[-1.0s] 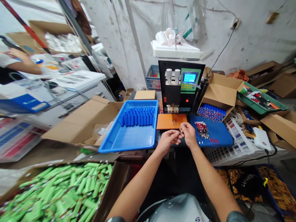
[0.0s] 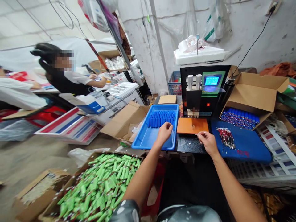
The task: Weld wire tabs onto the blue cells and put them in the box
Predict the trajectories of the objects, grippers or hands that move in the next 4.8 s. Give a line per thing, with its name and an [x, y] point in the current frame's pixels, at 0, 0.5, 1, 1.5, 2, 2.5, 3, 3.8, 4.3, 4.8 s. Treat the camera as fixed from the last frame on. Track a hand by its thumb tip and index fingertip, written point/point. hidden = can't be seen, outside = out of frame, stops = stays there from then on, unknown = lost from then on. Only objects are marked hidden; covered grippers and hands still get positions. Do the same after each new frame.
blue cylindrical cell: hidden [171, 131] [181, 121] [192, 123] stops
red and black wire tab: [197, 135] [196, 137] [204, 135] [203, 126] [196, 120] [195, 119] [195, 120] [195, 121] [196, 121] [196, 124]
left hand: [174, 127]/[173, 128] [177, 127]/[173, 130] [185, 123]/[184, 122] [195, 125]/[194, 126] [195, 124]/[196, 121] [194, 124]/[195, 121] [194, 124]/[195, 120] [194, 124]/[195, 121] [192, 130]/[191, 129] [193, 128]/[194, 129]
right hand: [197, 134]/[198, 137] [197, 136]/[198, 140] [205, 133]/[205, 136] [204, 125]/[205, 127] [197, 119]/[197, 121] [195, 119]/[194, 120] [195, 119]/[194, 121] [195, 122]/[197, 125] [197, 123]/[198, 127] [195, 126]/[195, 127]

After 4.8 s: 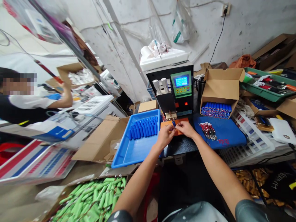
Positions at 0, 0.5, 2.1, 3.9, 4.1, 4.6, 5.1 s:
blue cylindrical cell: [174, 124] [175, 125] [173, 123] [206, 104] [207, 104] hidden hidden
left hand: [174, 130]/[175, 130] [175, 133]/[178, 124] [174, 126]/[175, 125] [206, 105]/[205, 104] [207, 104]/[207, 104] [202, 109]/[206, 104] [205, 113]/[207, 107]
right hand: [175, 127]/[176, 128] [179, 124]/[181, 127] [175, 120]/[176, 123] [227, 122]/[225, 125] stops

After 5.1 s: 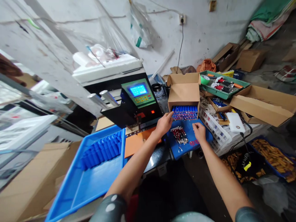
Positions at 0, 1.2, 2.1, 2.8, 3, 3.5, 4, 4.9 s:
blue cylindrical cell: hidden hidden hidden hidden hidden [119, 152] [118, 148] [139, 137]
red and black wire tab: hidden [180, 120] [154, 147] [143, 155] [149, 150] [153, 153] [155, 146] [140, 134]
left hand: [172, 119]/[174, 112] [135, 156]/[138, 150] [152, 151]/[157, 148] [141, 158]/[144, 155] [119, 155]/[119, 149] [119, 158]/[118, 151] [122, 149]/[123, 147] [141, 139]/[142, 135]
right hand: [193, 124]/[193, 127] [179, 118]/[180, 119] [152, 140]/[155, 140] [141, 155]/[146, 155] [147, 149]/[152, 149] [151, 152]/[155, 152] [154, 144]/[157, 145] [140, 132]/[142, 134]

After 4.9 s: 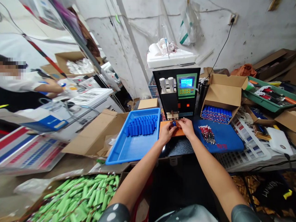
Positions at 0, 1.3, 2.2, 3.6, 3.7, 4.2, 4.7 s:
red and black wire tab: [177, 121] [176, 122] [177, 123] [179, 127] [179, 126] [180, 125] [178, 123]
left hand: [176, 127]/[177, 123] [175, 127]/[176, 122] [172, 132]/[173, 131] [175, 133]/[179, 125] [176, 133]/[178, 125] [176, 128]/[175, 130] [175, 127]/[176, 127]
right hand: [178, 120]/[178, 122] [175, 120]/[175, 122] [177, 123]/[179, 128] [180, 126]/[181, 129] [180, 124]/[181, 128] [180, 122]/[182, 126] [178, 121]/[180, 125]

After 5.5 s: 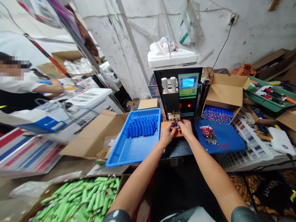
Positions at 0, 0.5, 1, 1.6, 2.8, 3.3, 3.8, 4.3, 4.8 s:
blue cylindrical cell: [175, 125] [176, 125] [175, 125] [200, 116] [208, 109] hidden hidden hidden hidden
left hand: [176, 128]/[177, 124] [177, 127]/[177, 125] [177, 128]/[177, 127] [203, 119]/[202, 116] [205, 113]/[210, 107] [206, 111]/[210, 106] [194, 130]/[195, 128] [170, 143]/[171, 141] [169, 143]/[171, 141]
right hand: [177, 121]/[178, 124] [176, 121]/[178, 124] [182, 122]/[184, 127] [228, 129]/[227, 132] [229, 130]/[227, 133] [229, 130]/[227, 133] [227, 130]/[226, 132] [210, 125]/[211, 128] [211, 118]/[211, 122]

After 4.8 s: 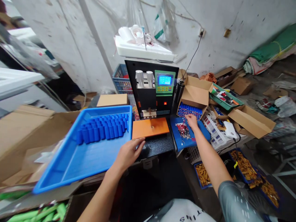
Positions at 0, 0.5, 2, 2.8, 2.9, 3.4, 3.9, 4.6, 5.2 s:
blue cylindrical cell: hidden hidden hidden hidden hidden hidden [126, 125] [124, 138] [149, 123]
red and black wire tab: [185, 117] [191, 118] hidden [160, 134] [159, 135] [152, 136] [159, 137] [163, 136] [167, 133]
left hand: [144, 143]/[146, 140] [146, 143]/[146, 140] [163, 134]/[163, 131] [159, 136]/[159, 138] [158, 136]/[157, 139] [144, 138]/[145, 137] [126, 131]/[127, 121] [122, 145]/[125, 137] [151, 125]/[151, 123]
right hand: [185, 115]/[186, 119] [191, 113]/[192, 117] unknown

